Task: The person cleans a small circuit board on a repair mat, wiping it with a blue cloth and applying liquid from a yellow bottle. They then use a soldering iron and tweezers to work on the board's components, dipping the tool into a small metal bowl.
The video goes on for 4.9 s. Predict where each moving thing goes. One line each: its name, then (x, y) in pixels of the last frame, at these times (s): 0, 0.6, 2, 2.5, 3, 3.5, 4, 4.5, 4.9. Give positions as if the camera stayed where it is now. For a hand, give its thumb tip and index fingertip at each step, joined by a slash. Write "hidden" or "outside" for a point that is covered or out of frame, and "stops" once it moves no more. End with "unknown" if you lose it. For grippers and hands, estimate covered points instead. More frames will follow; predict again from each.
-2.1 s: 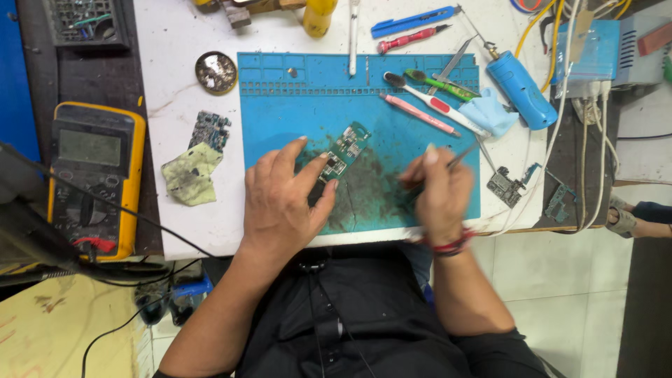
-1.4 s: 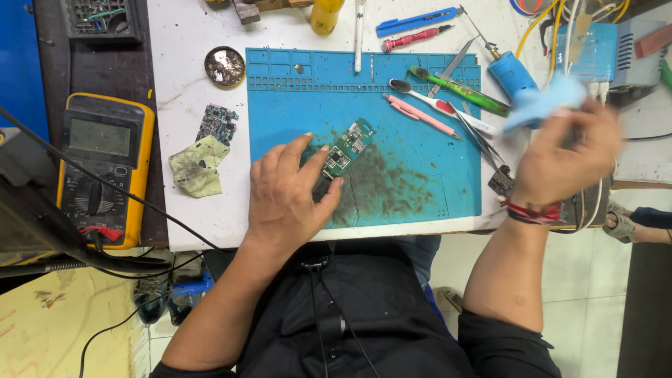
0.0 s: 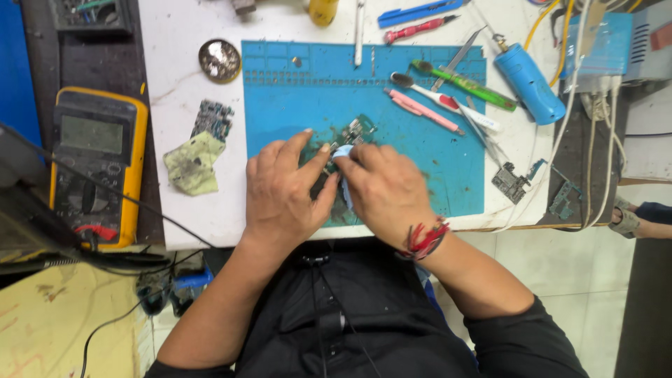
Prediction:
small green circuit board: (344, 144) (344, 147) (345, 149) (345, 148) (345, 144) (347, 145) (345, 145) (346, 145) (334, 157)
light blue cloth: (343, 162) (346, 165) (354, 182) (345, 163) (343, 168) (352, 185) (351, 173) (341, 170) (346, 154)
right hand: (352, 180)/(341, 161) (350, 186)/(344, 168) (361, 182)/(346, 164) (352, 176)/(340, 162) (348, 168)/(334, 154) (362, 179)/(347, 166) (361, 173)/(351, 163) (353, 183)/(337, 169) (350, 160)/(347, 144)

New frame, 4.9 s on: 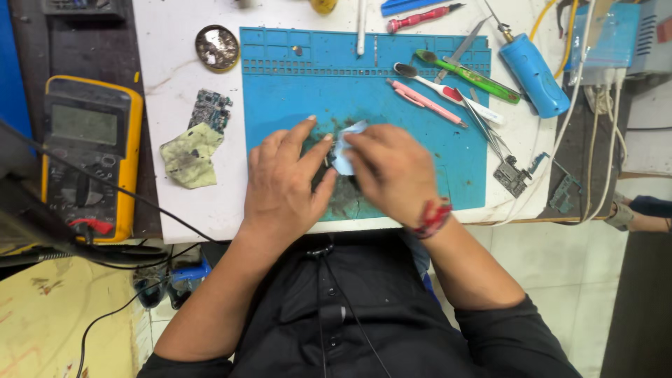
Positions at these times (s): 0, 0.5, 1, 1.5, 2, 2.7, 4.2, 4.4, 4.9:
small green circuit board: (334, 149) (335, 150) (336, 151) (339, 150) (339, 150) hidden (342, 145) (339, 145) (349, 146)
light blue cloth: (346, 147) (342, 159) (341, 163) (348, 156) (349, 160) (340, 166) (340, 170) (339, 165) (335, 165)
right hand: (351, 152)/(348, 137) (349, 161)/(343, 150) (351, 160)/(346, 149) (353, 158)/(347, 150) (351, 161)/(347, 148) (349, 164)/(342, 153) (342, 152)/(353, 149) (343, 148)/(354, 145) (341, 140)/(351, 135)

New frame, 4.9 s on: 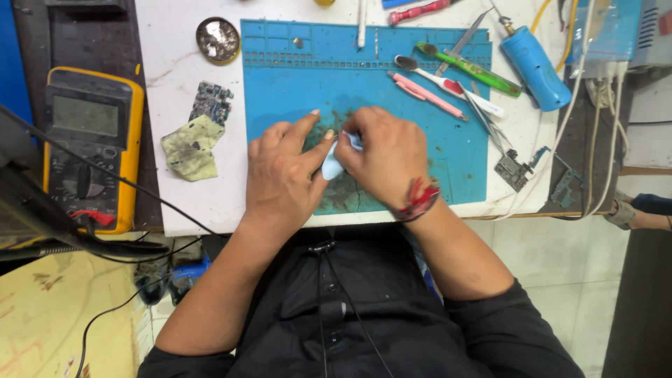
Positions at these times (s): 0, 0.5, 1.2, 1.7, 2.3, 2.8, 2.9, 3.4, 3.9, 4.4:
small green circuit board: (349, 140) (360, 142) (338, 147) (338, 148) (336, 147) (358, 141) stops
light blue cloth: (336, 160) (412, 147) (346, 154) (350, 163) (344, 159) (368, 178) (368, 167) (345, 177) (362, 196) (342, 220)
left hand: (322, 171)/(332, 134) (336, 167)/(334, 136) (337, 167)/(333, 134) (335, 167)/(333, 134) (335, 165)/(331, 133) (335, 165)/(333, 134) (334, 165)/(332, 134) (336, 165)/(332, 134) (352, 193)/(335, 150) (329, 223)/(331, 214)
right hand: (342, 134)/(352, 130) (412, 136)/(420, 126) (345, 144)/(345, 137) (346, 152)/(347, 146) (344, 135)/(347, 129) (373, 162)/(374, 154) (376, 148)/(381, 142) (360, 181)/(349, 166) (374, 194)/(377, 185) (365, 214)/(368, 205)

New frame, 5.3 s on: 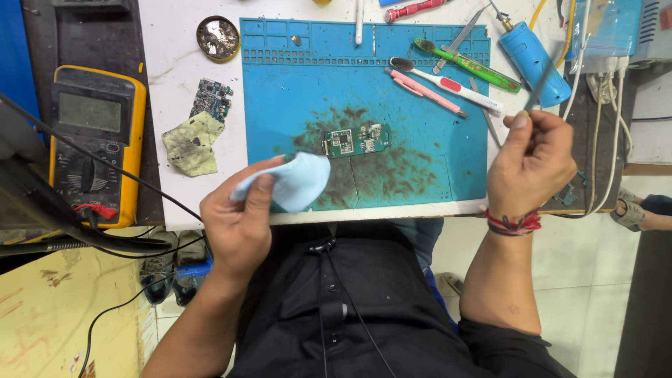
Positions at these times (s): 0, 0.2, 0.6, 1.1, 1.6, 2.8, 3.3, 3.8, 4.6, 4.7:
light blue cloth: (292, 181) (303, 174) (314, 169) (314, 170) (339, 185) (341, 217) (330, 212) (337, 200) (363, 219) (366, 215)
metal tweezers: (538, 89) (531, 128) (424, 184) (406, 181) (419, 202) (344, 225) (343, 212) hidden hidden hidden
left hand: (268, 177)/(277, 161) (259, 163)/(291, 150) (265, 164)/(302, 145) (262, 172)/(299, 152) (339, 235)/(320, 187) (327, 219)/(330, 211) (324, 205)/(328, 198) (324, 196)/(338, 188) (358, 253)/(355, 224) (360, 257)/(356, 226)
right hand: (524, 117)/(526, 119) (481, 136)/(500, 112) (404, 186)/(408, 166) (401, 175)/(386, 166) (397, 206)/(385, 196) (357, 229)/(352, 228) (350, 223)/(347, 211) (347, 215)/(349, 203) (360, 234)/(352, 206) (369, 231)/(355, 205)

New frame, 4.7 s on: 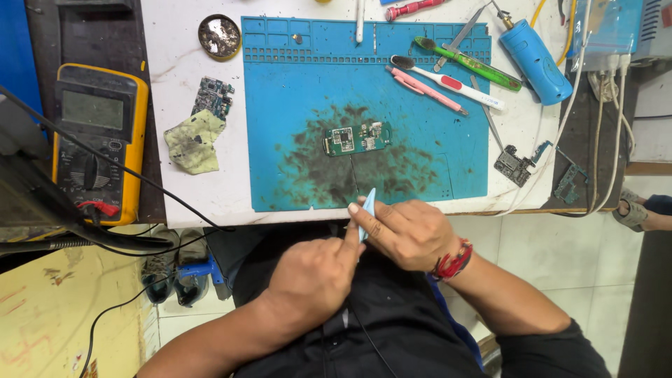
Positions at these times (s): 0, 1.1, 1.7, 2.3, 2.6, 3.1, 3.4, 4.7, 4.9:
small green circuit board: (358, 138) (346, 140) (345, 141) (346, 141) (346, 141) (346, 141) (346, 140) (351, 129) (351, 127)
light blue cloth: (366, 213) (389, 122) (387, 128) (387, 132) (389, 134) (389, 139) (387, 136) (402, 121) (400, 123)
metal tweezers: hidden (416, 138) (417, 139) (418, 143) (418, 144) (418, 145) (417, 141) (429, 140) (425, 145)
left hand: (361, 256)/(357, 224) (339, 162)/(331, 108) (341, 161)/(338, 114) (343, 161)/(340, 121) (343, 161)/(340, 123) (343, 162)/(339, 125) (343, 161)/(339, 125) (354, 169)/(335, 126) (353, 169)/(341, 125)
right hand: (370, 229)/(356, 203) (369, 140)/(362, 134) (369, 140)/(362, 139) (371, 142)/(362, 139) (373, 145)/(363, 140) (378, 153)/(363, 140) (377, 152)/(361, 143) (380, 140)/(377, 124) (381, 143)/(381, 132)

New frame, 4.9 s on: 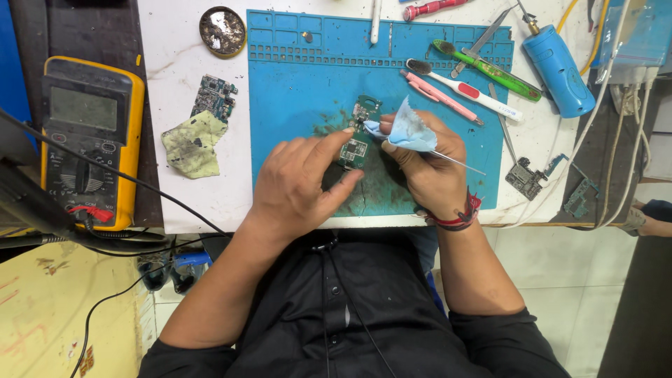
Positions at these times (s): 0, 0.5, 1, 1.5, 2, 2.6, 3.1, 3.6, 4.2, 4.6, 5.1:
small green circuit board: (359, 132) (360, 131) (361, 132) (361, 132) (361, 131) (361, 132) (360, 131) (360, 128) (359, 127) (361, 126) (344, 143)
light blue cloth: (410, 129) (396, 130) (393, 135) (395, 134) (393, 134) (389, 137) (389, 137) (385, 148) (401, 139) (464, 126) (467, 123)
metal tweezers: (435, 153) (426, 145) (422, 148) (426, 147) (423, 148) (421, 147) (420, 149) (413, 174) (426, 165) (482, 147) (482, 146)
left hand: (358, 175)/(349, 129) (351, 175)/(352, 117) (353, 176)/(352, 121) (355, 176)/(353, 123) (355, 177)/(352, 124) (354, 176)/(352, 126) (354, 175)/(352, 125) (356, 177)/(351, 128) (359, 177)/(349, 125) (341, 154)/(376, 120) (345, 161)/(334, 120)
right hand: (389, 149)/(390, 137) (378, 149)/(378, 142) (373, 151)/(376, 141) (375, 149)/(378, 142) (374, 147)/(375, 140) (371, 154)/(374, 144) (370, 154)/(372, 142) (368, 161)/(370, 149) (379, 156)/(379, 142) (467, 145)/(449, 140) (471, 135)/(454, 128)

